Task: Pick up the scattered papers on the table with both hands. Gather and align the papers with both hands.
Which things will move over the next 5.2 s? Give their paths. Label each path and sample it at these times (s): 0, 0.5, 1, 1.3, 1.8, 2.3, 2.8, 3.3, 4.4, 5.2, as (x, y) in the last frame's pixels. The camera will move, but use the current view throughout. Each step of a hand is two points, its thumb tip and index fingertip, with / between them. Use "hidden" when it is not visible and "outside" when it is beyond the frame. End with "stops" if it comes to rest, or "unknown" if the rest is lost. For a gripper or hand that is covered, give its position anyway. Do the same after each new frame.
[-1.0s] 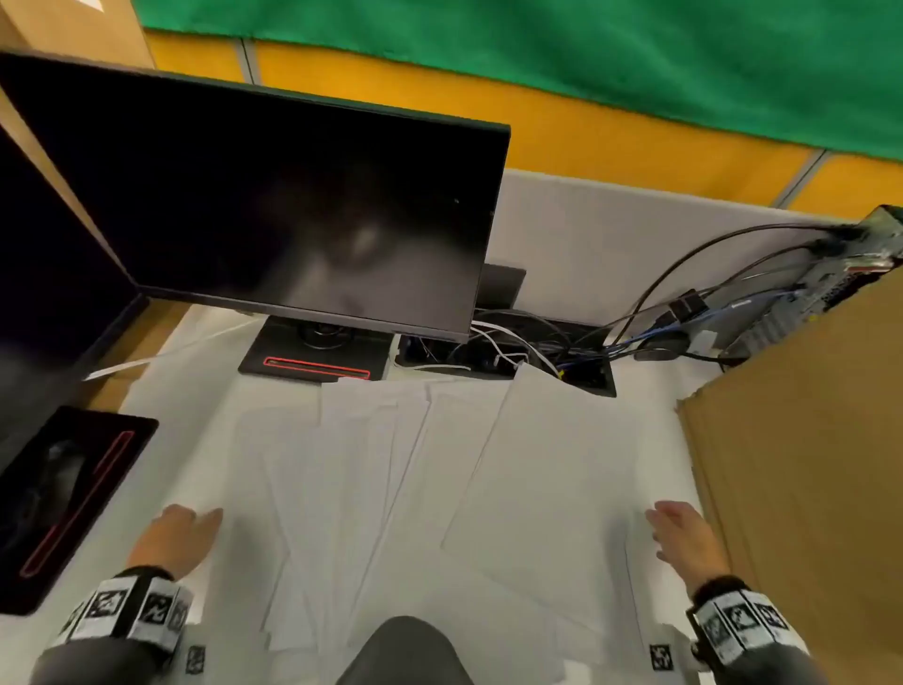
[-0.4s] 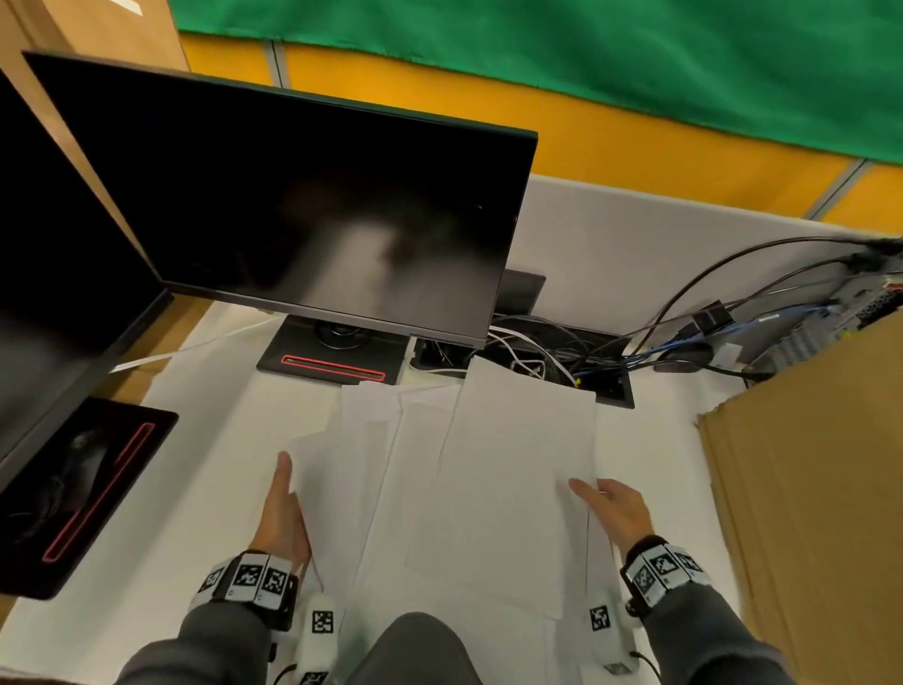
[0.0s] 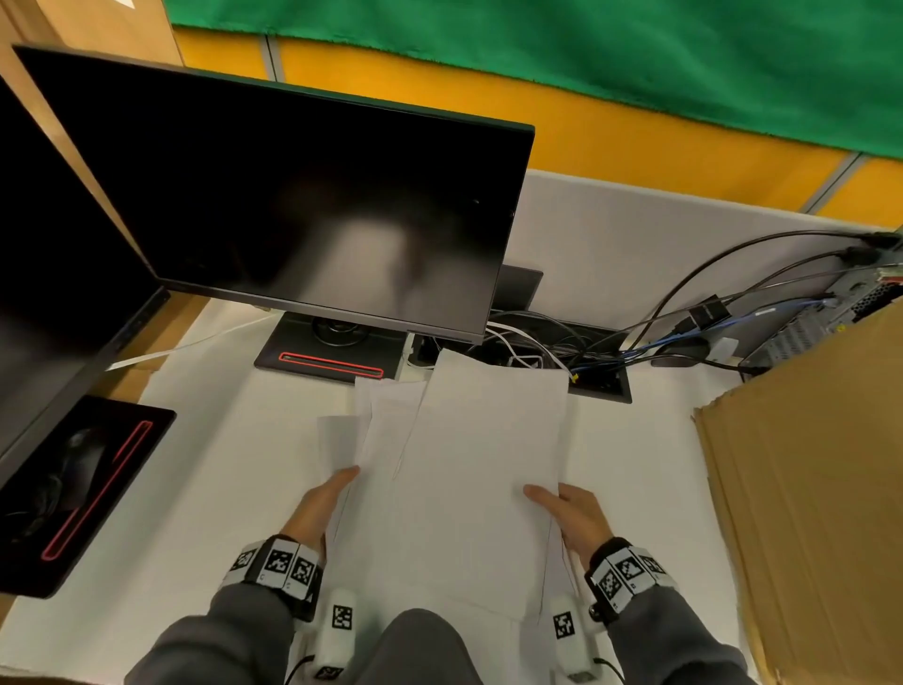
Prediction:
stack of white paper sheets: (451, 497) (475, 481) (479, 427) (457, 413) (454, 365) (450, 413) (439, 417) (443, 422) (423, 450) (421, 454)
left hand: (366, 462)/(357, 475) (422, 537)/(415, 509) (378, 475)/(375, 409) (384, 429)/(377, 369) (384, 381)/(358, 333) (383, 371)/(359, 337) (322, 333)/(327, 344) (332, 326)/(311, 316) (297, 419)/(312, 422) (340, 456)/(318, 438)
right hand: (519, 488)/(525, 490) (515, 538)/(519, 511) (572, 498)/(555, 449) (530, 443)/(535, 389) (536, 409)/(531, 404) (537, 400)/(542, 373) (575, 383)/(541, 394) (565, 361)/(542, 387) (674, 454)/(582, 450) (516, 485)/(523, 471)

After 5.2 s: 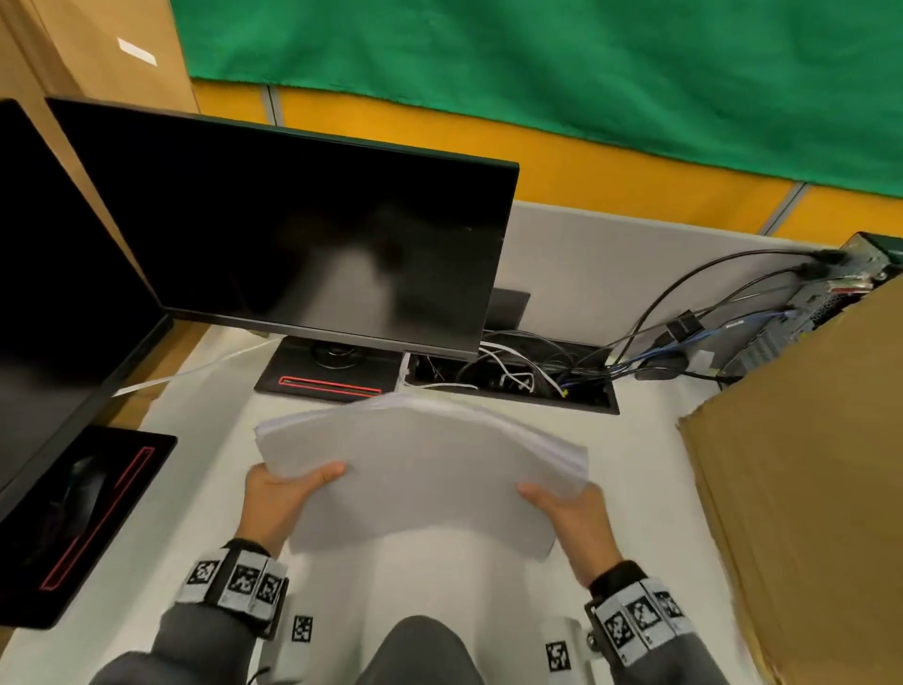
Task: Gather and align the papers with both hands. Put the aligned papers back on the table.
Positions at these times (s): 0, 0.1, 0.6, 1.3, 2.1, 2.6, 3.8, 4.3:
stack of white paper sheets: (423, 466) (431, 427) (441, 463) (443, 465) (445, 406) (456, 351) (457, 420) (462, 422)
left hand: (347, 468)/(326, 452) (341, 439)/(318, 409) (340, 435)/(329, 426) (314, 397)/(300, 391) (390, 380)/(389, 393) (389, 384)/(382, 361) (352, 329)/(369, 360) (374, 316)/(382, 327)
right hand: (517, 490)/(523, 475) (537, 458)/(547, 437) (549, 454)/(547, 443) (594, 409)/(575, 451) (525, 447)/(533, 417) (531, 396)/(527, 374) (572, 368)/(540, 372) (587, 338)/(586, 405)

